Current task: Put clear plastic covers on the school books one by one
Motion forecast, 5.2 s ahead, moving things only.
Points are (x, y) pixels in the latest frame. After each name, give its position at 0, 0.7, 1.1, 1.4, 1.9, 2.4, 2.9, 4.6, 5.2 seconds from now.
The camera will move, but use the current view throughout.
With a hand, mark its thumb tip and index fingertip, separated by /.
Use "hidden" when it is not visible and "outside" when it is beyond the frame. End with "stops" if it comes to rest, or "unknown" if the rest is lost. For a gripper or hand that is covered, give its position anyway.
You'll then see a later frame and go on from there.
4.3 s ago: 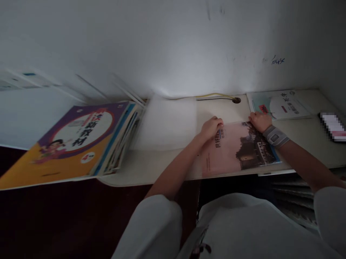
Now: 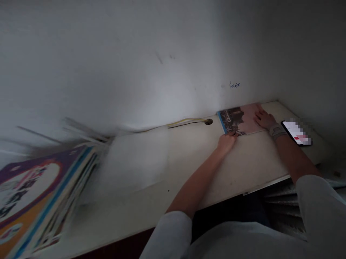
purple and yellow textbook: (27, 196) (27, 196) (27, 196) (27, 196) (27, 196) (27, 196) (27, 196) hidden (188, 167)
clear plastic book cover: hidden hidden (129, 166) (132, 167) (161, 183) (180, 176) (188, 180) stops
left hand: (235, 138)/(238, 136) (199, 152)/(194, 140) (169, 187)/(162, 171) (162, 187)/(167, 185) (91, 238)/(93, 234) (124, 232)/(126, 230) (69, 232)/(39, 230) unknown
right hand: (255, 118)/(255, 114) (230, 144)/(228, 137) (195, 177)/(191, 166) (185, 176)/(184, 168) (215, 188)/(214, 169) (224, 179)/(218, 172) (231, 188)/(226, 168) (225, 190)/(221, 174) (217, 193)/(213, 179)

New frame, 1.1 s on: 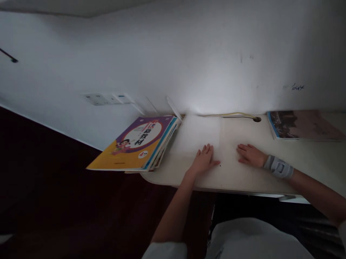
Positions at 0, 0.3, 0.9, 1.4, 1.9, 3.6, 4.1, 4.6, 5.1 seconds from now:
purple and yellow textbook: (136, 141) (136, 141) (136, 141) (136, 141) (136, 141) hidden (235, 150) (225, 154) (223, 164)
clear plastic book cover: (196, 135) (199, 136) (217, 154) (229, 155) (234, 160) stops
left hand: (217, 161)/(213, 148) (215, 158)/(217, 158) (178, 171)/(177, 170) (188, 179)/(187, 179) (168, 163)/(156, 155) unknown
right hand: (239, 161)/(236, 151) (232, 156)/(230, 151) (256, 177)/(257, 160) (268, 171)/(262, 164) (272, 182)/(269, 162) (266, 181)/(263, 166) (264, 178)/(258, 167) (266, 158)/(267, 162) (264, 152)/(263, 155)

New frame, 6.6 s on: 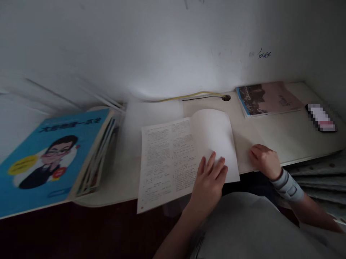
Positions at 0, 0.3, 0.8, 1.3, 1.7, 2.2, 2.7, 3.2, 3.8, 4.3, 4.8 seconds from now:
purple and yellow textbook: (191, 158) (191, 159) (188, 161) (188, 162) (188, 165) (189, 168) (198, 158) (198, 157) (203, 155) (204, 154) (205, 153)
clear plastic book cover: (242, 138) (240, 137) (240, 137) (242, 140) (245, 139) (248, 140) (246, 142) (254, 143) (252, 138) (253, 136) (256, 134)
left hand: (217, 174)/(226, 170) (216, 175)/(224, 172) (205, 185)/(219, 182) (208, 188)/(216, 185) (214, 190)/(220, 190) (202, 201)/(208, 206) (238, 171)/(244, 160) (232, 169)/(237, 158) (251, 171)/(254, 155) (252, 168)/(257, 161) (250, 166)/(255, 156)
right hand: (250, 150)/(251, 154) (244, 152)/(245, 144) (251, 150)/(249, 150) (257, 142)/(258, 146) (259, 141)/(260, 145) (261, 141)/(261, 144) (257, 155)/(256, 157) (262, 150)/(258, 146) (275, 144)/(271, 139) (276, 147)/(271, 143) (277, 146)/(272, 144)

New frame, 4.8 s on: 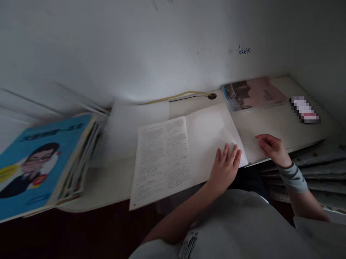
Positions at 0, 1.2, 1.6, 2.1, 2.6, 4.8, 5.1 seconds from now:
purple and yellow textbook: (188, 153) (200, 148) (209, 139) (219, 127) (213, 135) stops
clear plastic book cover: (231, 129) (244, 117) (243, 98) (235, 71) (226, 78) (211, 82) (211, 80)
left hand: (234, 162)/(240, 152) (245, 153)/(246, 137) (223, 131)/(207, 103) (196, 112)/(196, 107) (180, 133)/(180, 133) (169, 122)/(168, 127) (160, 115)/(167, 123)
right hand: (259, 141)/(255, 139) (270, 146)/(269, 136) (255, 126)/(267, 136) (242, 122)/(243, 120) (243, 111)/(242, 112) (241, 108)/(244, 104) (242, 106)/(243, 102)

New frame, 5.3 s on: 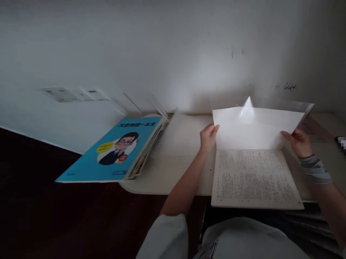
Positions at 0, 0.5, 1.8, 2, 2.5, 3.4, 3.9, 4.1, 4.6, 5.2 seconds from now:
purple and yellow textbook: (253, 155) (254, 155) (256, 163) (256, 172) (255, 177) (254, 169) (255, 168) (255, 169) (255, 176) (255, 176)
clear plastic book cover: (258, 106) (259, 104) (259, 126) (257, 150) (255, 177) (254, 166) (255, 166) (254, 167) (254, 174) (254, 174)
left hand: (219, 126)/(215, 135) (220, 126)/(220, 133) (215, 135)/(213, 139) (212, 143)/(209, 143) (252, 187)/(250, 159) (219, 144)/(215, 149) (219, 148)/(218, 149) (219, 147)/(218, 148) (220, 152)/(218, 152) (220, 148)/(219, 149)
right hand: (282, 132)/(282, 129) (282, 133)/(282, 131) (284, 142)/(279, 140) (291, 154)/(280, 148) (267, 195)/(256, 167) (283, 143)/(282, 142) (277, 141)/(277, 143) (276, 142)/(279, 145) (278, 149)/(281, 149) (281, 144)/(285, 146)

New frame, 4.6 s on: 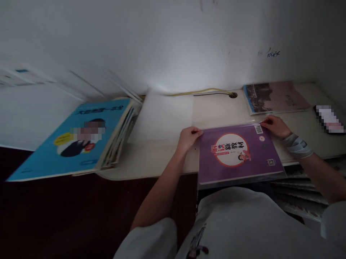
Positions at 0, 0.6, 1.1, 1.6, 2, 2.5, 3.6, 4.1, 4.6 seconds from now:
purple and yellow textbook: (238, 150) (238, 150) (238, 150) (238, 149) (244, 145) (289, 122) (268, 133) (249, 139) (255, 135)
clear plastic book cover: (238, 149) (238, 149) (239, 146) (235, 139) (234, 141) (201, 136) (218, 130) (214, 130) (210, 129)
left hand: (202, 132)/(201, 133) (203, 128)/(201, 129) (203, 125)/(201, 126) (201, 127)/(197, 119) (190, 119)/(197, 115) (169, 109)/(168, 109) (265, 150)/(262, 135) unknown
right hand: (260, 124)/(263, 124) (263, 118)/(267, 120) (261, 115)/(263, 117) (233, 182)/(224, 168) (265, 167)/(252, 157) (320, 106)/(312, 102) unknown

